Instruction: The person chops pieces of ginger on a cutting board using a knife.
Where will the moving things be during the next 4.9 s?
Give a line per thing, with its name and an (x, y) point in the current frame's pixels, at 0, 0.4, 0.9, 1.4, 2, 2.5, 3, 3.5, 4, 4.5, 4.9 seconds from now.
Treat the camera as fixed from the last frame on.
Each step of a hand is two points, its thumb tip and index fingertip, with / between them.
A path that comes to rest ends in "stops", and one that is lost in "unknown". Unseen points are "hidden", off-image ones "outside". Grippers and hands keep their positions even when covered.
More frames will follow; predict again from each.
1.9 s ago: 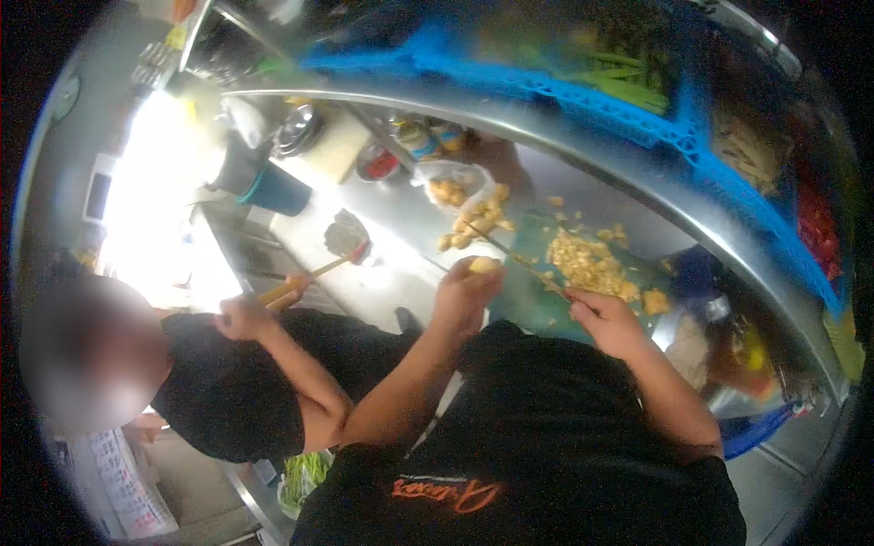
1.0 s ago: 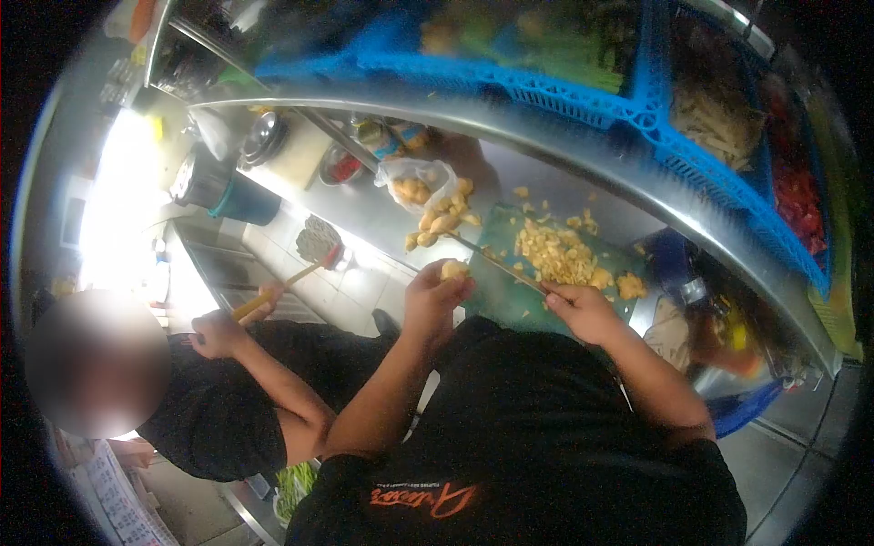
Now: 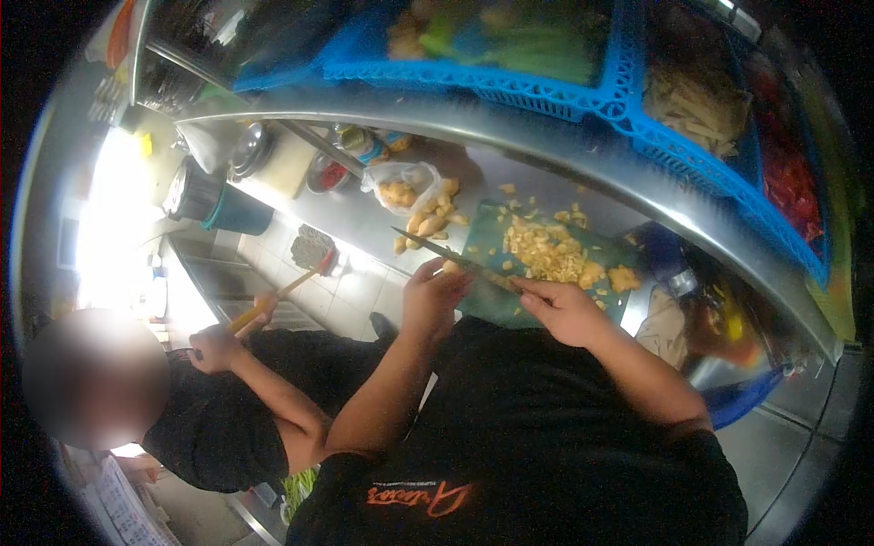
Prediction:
kitchen knife: (478, 269) (470, 266) (470, 276) (513, 263) (499, 265) (495, 272) (499, 262) (479, 285) (493, 271) (489, 285) (509, 259)
small peeled ginger piece: (451, 268) (462, 268) (461, 275) (460, 282) (461, 275) (467, 280) (461, 267) stops
left hand: (455, 271)/(452, 255) (463, 274)/(466, 260) (461, 283)/(459, 265) (457, 292)/(464, 282) (454, 283)/(465, 269) (466, 288)/(473, 276) (451, 269)/(462, 254) (464, 290)/(468, 272) (456, 272)/(467, 263) (453, 281)/(466, 277) (454, 274)/(462, 261)
right hand: (525, 300)/(520, 284) (521, 301)/(514, 282) (520, 303)/(513, 282) (548, 294)/(548, 278) (546, 299)/(542, 277) (538, 300)/(535, 277) (547, 300)/(543, 283) (533, 303)/(530, 282) (540, 302)/(535, 284) (533, 303)/(532, 283) (549, 294)/(547, 280)

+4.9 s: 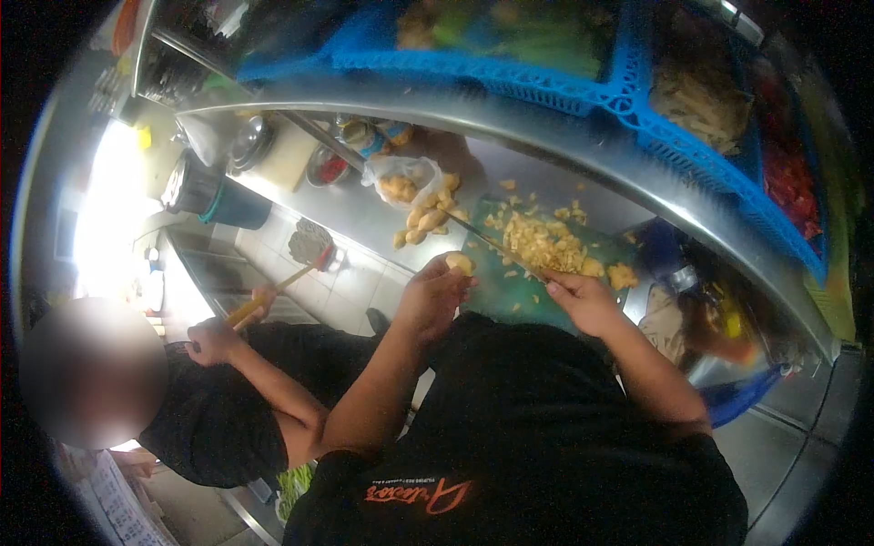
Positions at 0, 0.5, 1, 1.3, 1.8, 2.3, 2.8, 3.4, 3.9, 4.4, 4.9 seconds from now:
kitchen knife: (509, 254) (492, 260) (476, 272) (521, 251) (516, 248) (498, 259) (529, 259) (614, 283) (646, 290) (642, 287) (503, 284)
knobby ginger chunk: (591, 269) (591, 269) (591, 269) (591, 269) (591, 269) (591, 269) (591, 269) (591, 269) (591, 269) (508, 299) (423, 327)
left hand: (455, 268)/(463, 255) (467, 267)/(466, 250) (473, 278)/(475, 260) (466, 269)/(471, 260) (471, 272)/(471, 261) (478, 270)/(472, 257) (478, 285)/(473, 273) (479, 241)/(473, 225) (585, 282)/(576, 260) (585, 286)/(591, 268) (433, 328)/(420, 320)
right hand: (549, 289)/(547, 276) (541, 296)/(535, 279) (528, 302)/(522, 278) (551, 283)/(554, 266) (546, 285)/(546, 264) (544, 297)/(541, 278) (560, 289)/(563, 271) (639, 327)/(644, 309) (660, 338)/(665, 325) (644, 335)/(646, 318) (533, 314)/(538, 311)

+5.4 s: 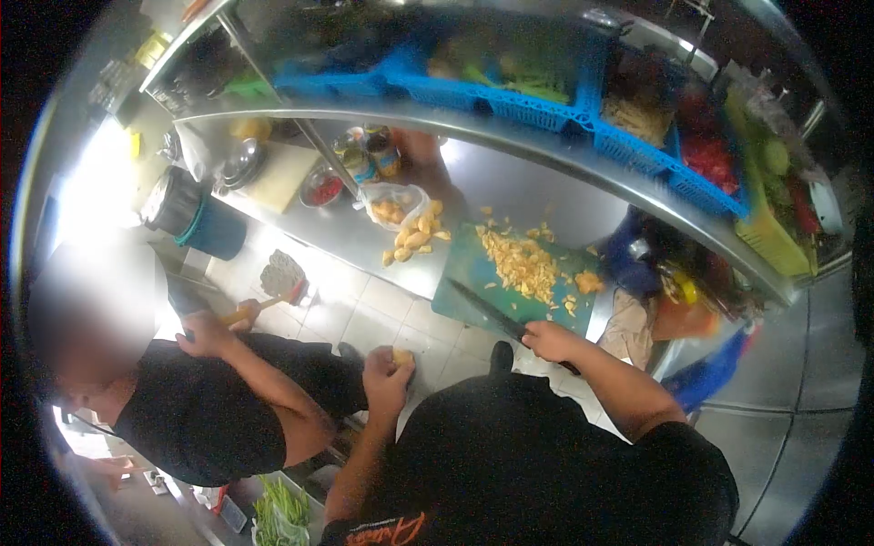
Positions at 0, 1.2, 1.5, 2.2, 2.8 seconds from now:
kitchen knife: (494, 314) (506, 296) (507, 290) (513, 275) (520, 282)
knobby ginger chunk: (403, 358) (431, 364) (458, 343) (453, 293) (447, 297)
left hand: (411, 363)/(394, 349) (442, 370)/(425, 357) (467, 350)/(447, 339) (460, 301)/(449, 287) (441, 295)/(447, 285)
right hand: (525, 337)/(532, 337) (536, 325)/(541, 319) (535, 320)/(536, 311) (542, 301)/(537, 305) (548, 305)/(543, 308)

